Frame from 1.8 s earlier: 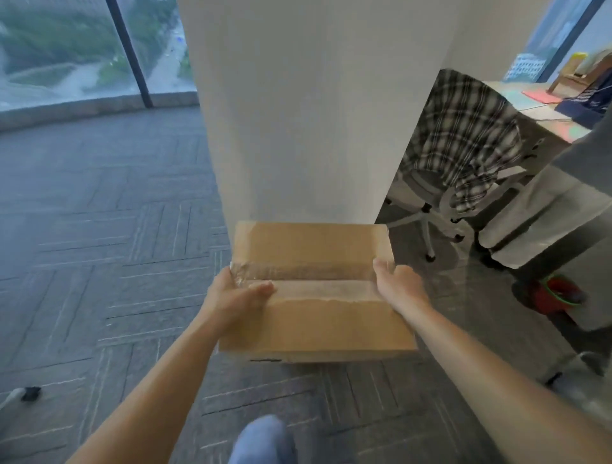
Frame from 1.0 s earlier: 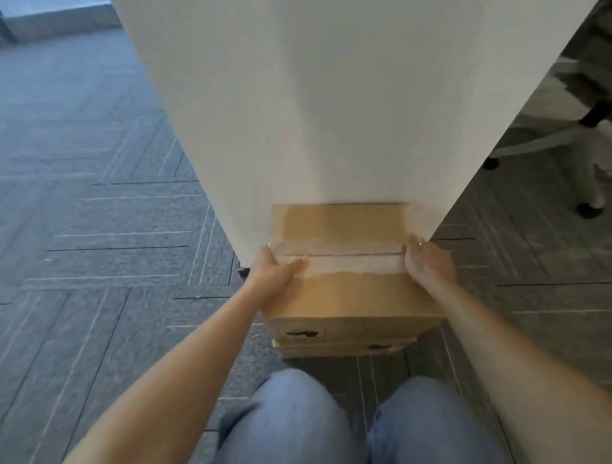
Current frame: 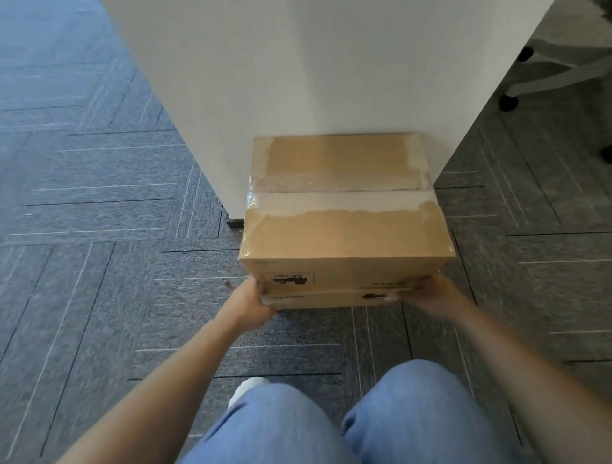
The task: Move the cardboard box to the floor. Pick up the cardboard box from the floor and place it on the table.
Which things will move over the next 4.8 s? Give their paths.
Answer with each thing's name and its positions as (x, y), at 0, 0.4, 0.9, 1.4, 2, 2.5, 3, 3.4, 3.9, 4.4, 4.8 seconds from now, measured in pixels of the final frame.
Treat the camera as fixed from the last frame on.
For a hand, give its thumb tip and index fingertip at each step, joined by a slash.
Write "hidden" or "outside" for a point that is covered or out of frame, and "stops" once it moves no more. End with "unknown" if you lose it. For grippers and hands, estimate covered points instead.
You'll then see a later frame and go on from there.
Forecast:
taped brown cardboard box: (344, 210) (348, 210) (347, 212) (332, 258) (332, 258) (332, 258) hidden hidden hidden hidden hidden
left hand: (275, 307)/(274, 281) (284, 291)/(271, 292) (281, 293)/(270, 298) (248, 306)/(239, 294) unknown
right hand: (388, 296)/(396, 274) (387, 298)/(405, 275) (397, 288)/(410, 286) (406, 288)/(418, 307) unknown

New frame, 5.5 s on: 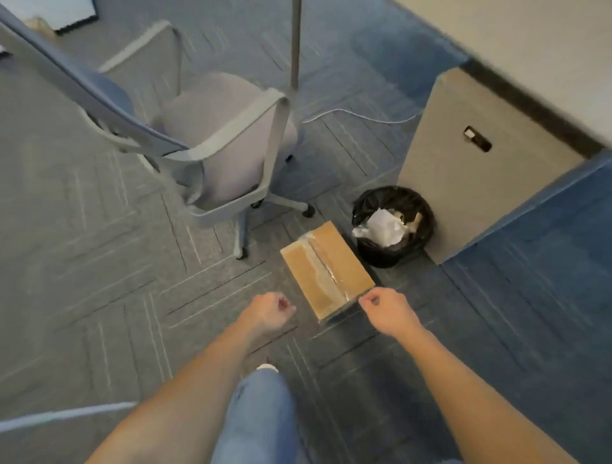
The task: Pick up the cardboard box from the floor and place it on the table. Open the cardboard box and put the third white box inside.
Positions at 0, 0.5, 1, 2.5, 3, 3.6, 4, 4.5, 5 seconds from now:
left hand: (296, 306)/(289, 310) (314, 254)/(301, 239) (318, 240)/(298, 237) unknown
right hand: (363, 300)/(366, 314) (337, 283)/(357, 295) (347, 278)/(351, 281) unknown

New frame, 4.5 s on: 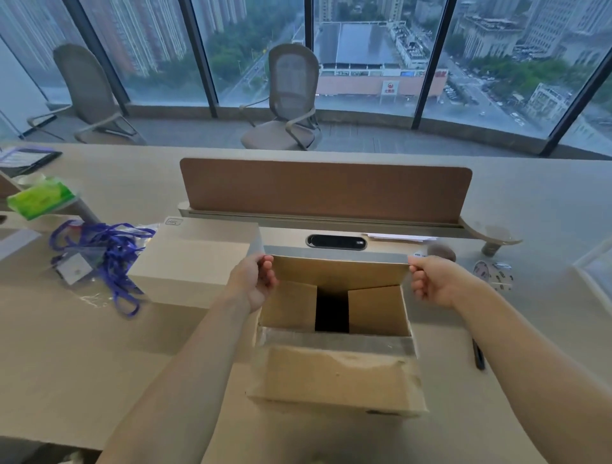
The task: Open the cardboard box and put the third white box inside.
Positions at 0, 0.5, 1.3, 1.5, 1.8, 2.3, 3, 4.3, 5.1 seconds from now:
brown cardboard box with loose flaps: (335, 335) (336, 332) (331, 323) (326, 321) (317, 315) (329, 325) (325, 322) (322, 325) (328, 323)
left hand: (263, 255)/(271, 261) (271, 331)/(266, 325) (260, 302)/(258, 294) (254, 299)/(252, 293) (239, 326)/(249, 325) (312, 324)/(312, 319) (293, 299)/(304, 274) (231, 287)/(235, 263) (232, 285)/(240, 258)
right hand: (407, 258)/(411, 269) (391, 257)/(385, 268) (394, 314)/(391, 314) (388, 329)/(389, 328) (391, 332)/(397, 342) (362, 401)/(364, 359) (340, 331)/(334, 316) (366, 297)/(360, 284) (396, 307)/(396, 308)

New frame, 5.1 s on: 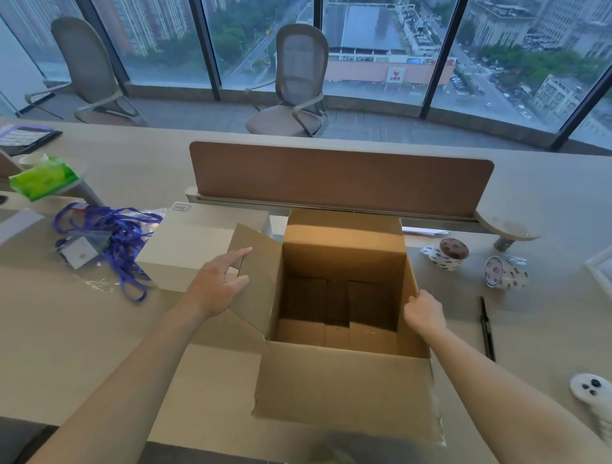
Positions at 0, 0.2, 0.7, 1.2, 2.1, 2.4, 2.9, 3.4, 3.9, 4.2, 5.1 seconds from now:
brown cardboard box with loose flaps: (341, 316) (356, 312) (371, 307) (364, 305) (349, 307) (343, 308) (347, 305) (338, 283) stops
white box with small label: (196, 243) (196, 243) (196, 243) (196, 243) (196, 243) (196, 243) (196, 243) (196, 243) (201, 246) (188, 269) (226, 205)
left hand: (247, 276)/(256, 248) (254, 260)/(255, 239) (254, 258)/(264, 239) (297, 210)/(301, 204) (282, 295)/(293, 268) (278, 302)/(283, 273) (287, 276)/(274, 259) (187, 238)/(174, 238) (163, 249)/(154, 244) (147, 256)/(134, 264) (186, 212)/(169, 211)
right hand: (411, 302)/(410, 303) (425, 298)/(425, 301) (436, 300)/(434, 305) (429, 298)/(428, 301) (416, 295)/(409, 299) (411, 293)/(404, 294) (395, 277)/(396, 259) (254, 243)/(252, 240) (225, 233)/(250, 239) (215, 245)/(247, 256) (261, 169)/(297, 181)

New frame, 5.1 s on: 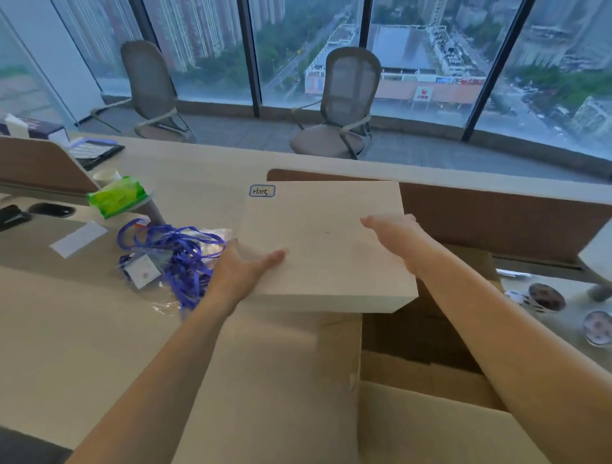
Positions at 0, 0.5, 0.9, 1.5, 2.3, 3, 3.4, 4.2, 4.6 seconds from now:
white box with small label: (325, 245) (555, 318) (551, 338) (500, 341) (494, 350) stops
left hand: (285, 252)/(262, 247) (436, 304)/(409, 291) (423, 321)/(396, 307) (413, 335)/(394, 324) (325, 298)/(312, 307) (409, 347)/(394, 314) stops
right hand: (370, 210)/(399, 222) (527, 282)/(527, 284) (518, 299)/(527, 306) (500, 324)/(513, 329) (488, 356)/(489, 349) (526, 371)/(531, 364) (572, 355)/(592, 379) (573, 317)/(572, 333) (489, 378)/(479, 352)

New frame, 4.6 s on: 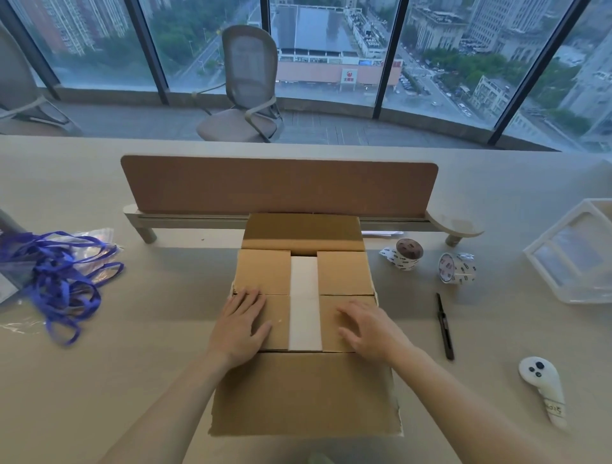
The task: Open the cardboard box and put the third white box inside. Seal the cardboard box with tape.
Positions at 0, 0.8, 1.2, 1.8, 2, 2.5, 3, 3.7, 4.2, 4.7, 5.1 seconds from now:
brown cardboard box with loose flaps: (305, 318) (303, 304) (301, 302) (307, 295) (309, 295) (310, 301) (305, 303) (308, 297) (308, 298) (315, 295) (316, 293)
left hand: (271, 317)/(262, 291) (233, 347)/(244, 324) (239, 348)/(228, 294) (252, 291)/(240, 296) (251, 292)/(239, 293) (242, 282)/(245, 293) (238, 279)/(242, 299) (239, 279)/(234, 282) (397, 280)/(381, 270) (393, 289)/(380, 287) (387, 288)/(380, 294)
right hand: (338, 327)/(335, 305) (370, 275)/(369, 281) (357, 299)/(371, 283) (368, 307)/(372, 307) (376, 251)/(377, 255) (356, 238)/(353, 252) (356, 273)/(373, 269) (367, 266)/(361, 284) (419, 264)/(413, 268) (465, 223)/(488, 230) (487, 206)/(457, 229)

